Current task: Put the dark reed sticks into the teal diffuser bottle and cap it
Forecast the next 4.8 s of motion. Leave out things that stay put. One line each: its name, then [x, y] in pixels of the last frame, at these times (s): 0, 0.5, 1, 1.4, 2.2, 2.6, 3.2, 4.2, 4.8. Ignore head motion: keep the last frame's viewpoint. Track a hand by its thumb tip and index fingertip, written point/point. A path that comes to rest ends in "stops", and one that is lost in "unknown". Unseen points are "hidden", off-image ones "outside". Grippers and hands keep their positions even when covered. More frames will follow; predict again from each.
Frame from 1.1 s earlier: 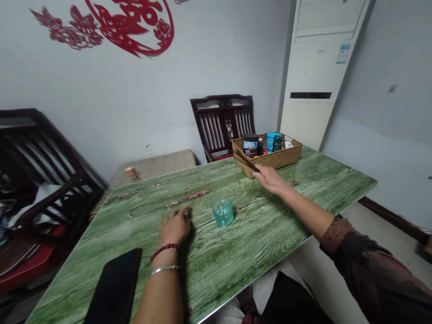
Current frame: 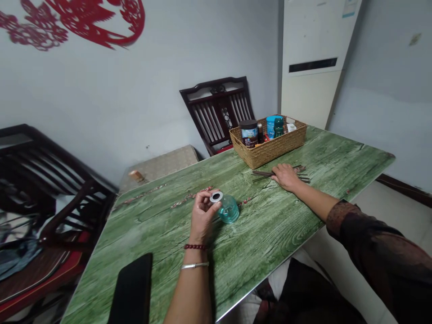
silver ring cap: [216, 197] [222, 201] [220, 202] [221, 200] [225, 198] [223, 200] stops
left hand: [220, 202]/[210, 197] [228, 206]/[220, 198] [226, 207]/[218, 199] [226, 207]/[218, 198] [223, 205]/[216, 188] [225, 208]/[223, 196] [224, 205]/[218, 195] [223, 204]/[222, 191] [223, 206]/[220, 195]
right hand: [272, 178]/[274, 173] [263, 180]/[263, 172] [223, 225]/[221, 198] [221, 224]/[220, 200] stops

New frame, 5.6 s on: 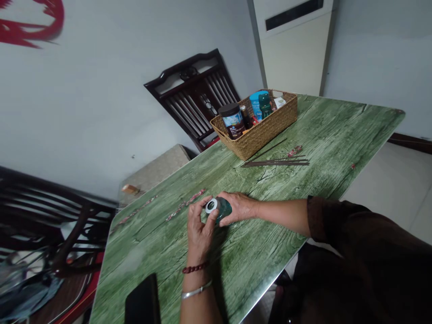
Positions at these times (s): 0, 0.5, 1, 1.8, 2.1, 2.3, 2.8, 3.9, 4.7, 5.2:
teal glass diffuser bottle: [222, 209] [221, 209] [221, 209] [221, 210] [219, 211] [220, 211] [217, 210] [216, 220] [216, 220] [209, 215]
left hand: [216, 210]/[212, 199] [215, 209]/[210, 200] [211, 212]/[211, 197] [216, 211]/[210, 207] [216, 215]/[204, 198] [217, 215]/[207, 196] [222, 213]/[209, 196] [201, 246]/[198, 264] [212, 240]/[203, 259] [192, 213]/[197, 199]
right hand: [219, 227]/[216, 202] [219, 228]/[215, 202] [217, 228]/[216, 202] [218, 229]/[215, 203] [219, 230]/[215, 203] [219, 230]/[215, 203] [220, 227]/[215, 202] [242, 200]/[259, 204] [237, 213]/[257, 214] [215, 230]/[206, 204]

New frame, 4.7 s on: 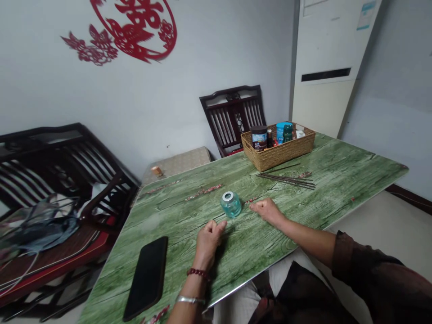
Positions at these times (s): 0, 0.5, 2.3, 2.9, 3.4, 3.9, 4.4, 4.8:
teal glass diffuser bottle: [231, 205] [225, 202] [222, 201] [223, 201] [223, 202] [223, 201] [222, 200] [226, 201]
silver ring cap: [228, 197] [223, 196] [220, 195] [220, 195] [201, 194] [200, 213] stops
left hand: [223, 220]/[212, 234] [216, 193]/[220, 186] [203, 194]/[208, 184] [212, 198]/[207, 185] [208, 197]/[198, 192] [207, 213]/[202, 208] [229, 199]/[217, 185] [232, 204]/[226, 189]
right hand: [248, 205]/[262, 212] [224, 217]/[223, 195] [221, 214]/[220, 194] [221, 215]/[220, 194] [221, 215]/[220, 193] [222, 215]/[221, 193] [249, 187]/[247, 185] [280, 168]/[277, 167]

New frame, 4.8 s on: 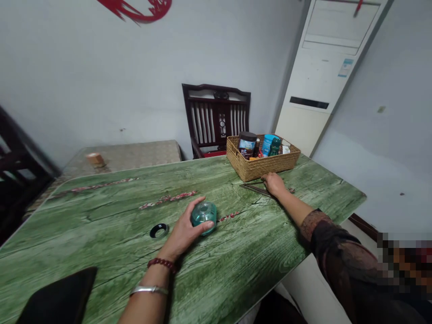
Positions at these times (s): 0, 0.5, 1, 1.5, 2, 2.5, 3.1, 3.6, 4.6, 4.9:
dark reed stick: hidden [261, 159] [213, 181] [205, 180] stops
dark reed stick: hidden hidden hidden hidden hidden hidden [269, 197] [245, 162] [190, 181] [190, 181]
right hand: [265, 182]/[262, 180] [254, 170]/[253, 169] [208, 189]/[208, 188] [270, 192]/[266, 190] [270, 198]/[267, 195] [266, 201]/[266, 202] [267, 200]/[267, 203] [240, 167]/[244, 164] [277, 194]/[272, 191] [274, 198]/[271, 193]

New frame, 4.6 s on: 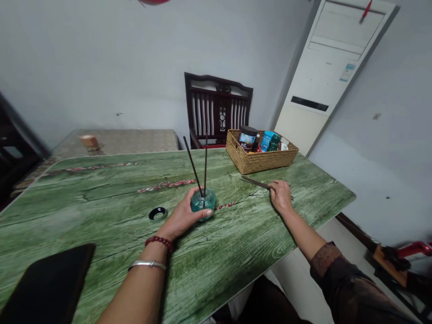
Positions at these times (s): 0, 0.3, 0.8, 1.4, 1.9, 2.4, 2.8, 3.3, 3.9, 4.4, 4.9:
dark reed stick: hidden hidden [265, 189] [263, 151] [212, 163] [208, 166] stops
dark reed stick: hidden hidden hidden hidden hidden hidden hidden [267, 194] [266, 195] [253, 144] [214, 161]
right hand: [273, 188]/[268, 185] [269, 191]/[268, 187] [268, 190]/[267, 190] [255, 161]/[256, 161] [210, 165]/[213, 167] [264, 182]/[261, 182] [269, 194]/[265, 191] [267, 195]/[266, 194] [268, 194]/[267, 196] [244, 151]/[246, 154] [209, 169]/[213, 172]

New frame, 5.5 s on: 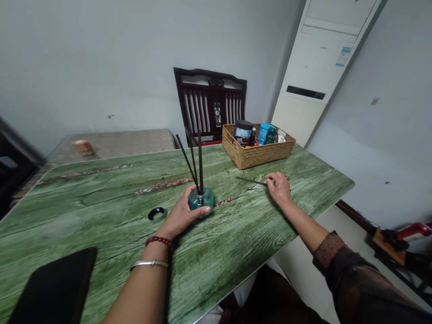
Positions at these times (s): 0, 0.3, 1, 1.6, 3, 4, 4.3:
dark reed stick: hidden hidden [263, 190] [249, 151] [189, 161] stops
dark reed stick: hidden hidden hidden hidden [262, 183] [232, 143] [209, 158]
right hand: [269, 179]/[265, 179] [268, 188]/[264, 185] [266, 192]/[265, 192] [248, 162]/[251, 160] [263, 187]/[262, 184] [224, 152]/[228, 150] [204, 161]/[210, 158]

